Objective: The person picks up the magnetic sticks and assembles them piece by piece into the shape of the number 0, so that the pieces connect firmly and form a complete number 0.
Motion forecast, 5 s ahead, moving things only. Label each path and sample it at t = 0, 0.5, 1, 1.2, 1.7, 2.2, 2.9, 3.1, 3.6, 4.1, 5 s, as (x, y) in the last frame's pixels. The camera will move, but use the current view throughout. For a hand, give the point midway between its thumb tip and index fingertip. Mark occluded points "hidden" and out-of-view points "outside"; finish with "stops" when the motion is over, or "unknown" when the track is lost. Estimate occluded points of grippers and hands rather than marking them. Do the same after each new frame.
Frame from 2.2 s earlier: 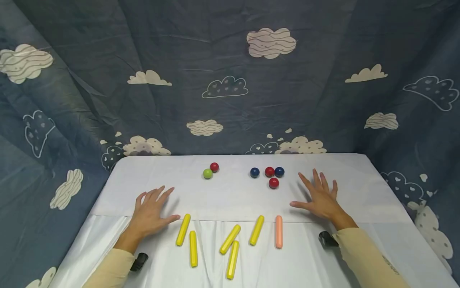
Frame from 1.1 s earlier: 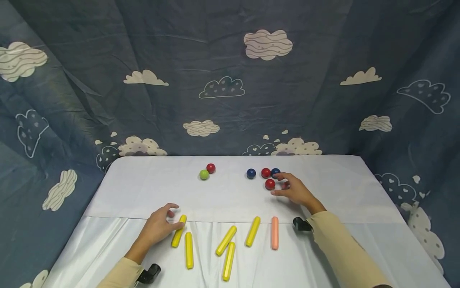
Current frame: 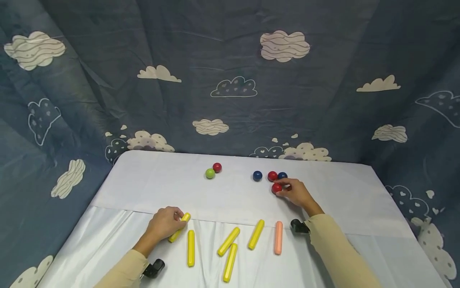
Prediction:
yellow magnetic stick: (180, 228) (189, 209) (225, 191) (228, 187) (233, 181) (234, 177) stops
red ball: (277, 188) (277, 189) (277, 189) (277, 188) (277, 189) (276, 189) (271, 184) (263, 177) (250, 171) (250, 175) (251, 176)
left hand: (192, 219) (202, 206) (236, 192) (239, 188) (244, 183) (245, 178) (246, 176) (246, 176) (246, 176) (247, 176) (232, 167)
right hand: (282, 187) (282, 188) (282, 188) (282, 188) (282, 189) (281, 190) (275, 184) (268, 177) (254, 172) (255, 176) (256, 177)

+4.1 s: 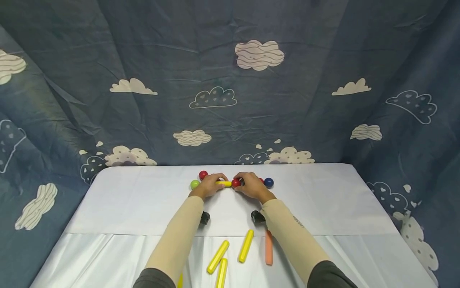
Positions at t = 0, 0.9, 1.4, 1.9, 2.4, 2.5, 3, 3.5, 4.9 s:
yellow magnetic stick: (181, 279) (181, 279) (181, 279) (181, 279) (181, 279) (181, 279) (181, 279) (181, 279) (189, 232)
left hand: (233, 184) (217, 176) (214, 181) (214, 181) (213, 183) (213, 183) (201, 197) (190, 239) (202, 220)

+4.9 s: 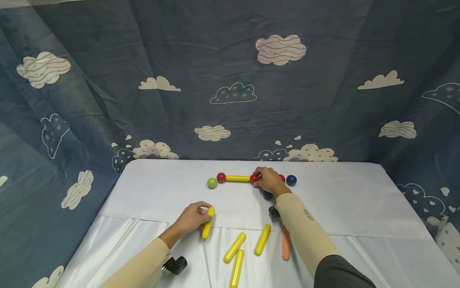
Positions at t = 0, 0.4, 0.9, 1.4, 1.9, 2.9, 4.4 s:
yellow magnetic stick: (208, 222) (227, 205) (222, 197) (219, 194) stops
green ball: (212, 183) (212, 183) (212, 183) (212, 183) (212, 183) (211, 179) (212, 209)
left hand: (220, 213) (235, 195) (230, 188) (226, 186) (226, 187) (217, 179) (221, 210)

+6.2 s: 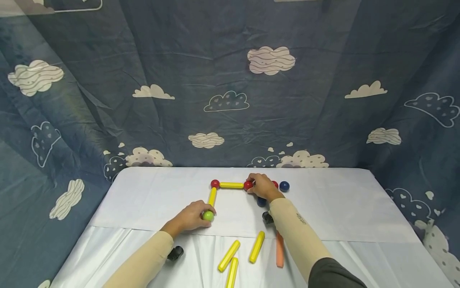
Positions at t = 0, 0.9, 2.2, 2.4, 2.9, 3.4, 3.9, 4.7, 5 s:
yellow magnetic stick: (229, 256) (229, 256) (226, 252) (220, 246) (204, 238) stops
left hand: (220, 219) (232, 237) (239, 242) (234, 236) (215, 228) (213, 226) stops

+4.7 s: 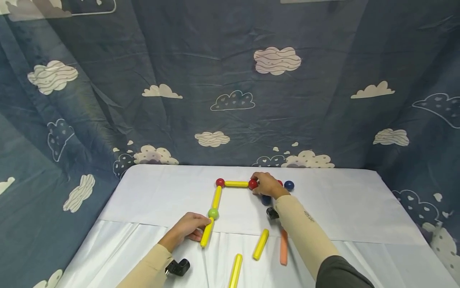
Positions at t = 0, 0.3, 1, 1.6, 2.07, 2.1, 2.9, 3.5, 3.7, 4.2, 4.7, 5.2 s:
blue ball: (266, 200) (266, 200) (267, 201) (241, 221) (204, 249) (202, 250) (203, 254) (205, 256) stops
left hand: (218, 222) (218, 221) (218, 221) (218, 221) (218, 220) (218, 220) (218, 220) (218, 222) (218, 222) (218, 223) (211, 235) (216, 251)
right hand: (258, 185) (262, 183) (270, 200) (245, 220) (210, 248) (208, 250) (208, 253) (211, 256) (211, 256) (211, 254) (232, 237) (241, 258)

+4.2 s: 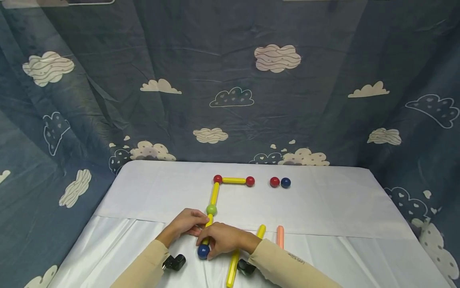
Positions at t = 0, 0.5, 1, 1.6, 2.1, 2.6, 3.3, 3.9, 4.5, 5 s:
yellow magnetic stick: (233, 270) (233, 270) (233, 270) (233, 260) (233, 252) (228, 255) stops
red ball: (275, 182) (275, 182) (275, 182) (275, 182) (275, 182) (275, 182) (275, 182) (275, 182) (274, 182) (267, 190)
left hand: (216, 219) (209, 231) (215, 247) stops
right hand: (210, 250) (231, 233) (240, 254) (242, 257) (241, 251) (237, 255) (268, 201) (281, 182) (278, 182) (270, 191)

